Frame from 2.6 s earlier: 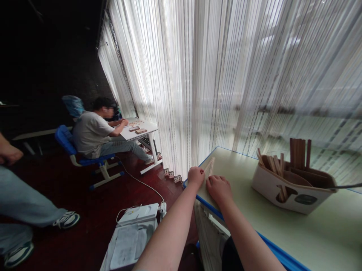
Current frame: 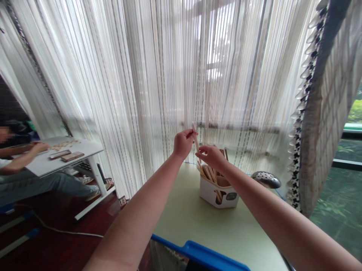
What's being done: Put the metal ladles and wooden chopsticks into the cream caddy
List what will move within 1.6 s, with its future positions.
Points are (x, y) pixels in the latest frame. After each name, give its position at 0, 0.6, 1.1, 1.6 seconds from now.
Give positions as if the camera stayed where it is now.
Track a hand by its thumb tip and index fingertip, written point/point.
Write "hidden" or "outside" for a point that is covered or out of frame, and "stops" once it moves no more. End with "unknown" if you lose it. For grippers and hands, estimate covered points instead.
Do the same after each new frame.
light wooden chopsticks: (197, 145) (196, 153) (197, 158) (197, 161)
left hand: (197, 132)/(198, 131) (193, 137)/(193, 138) (190, 140)/(188, 142) (192, 143)/(188, 145)

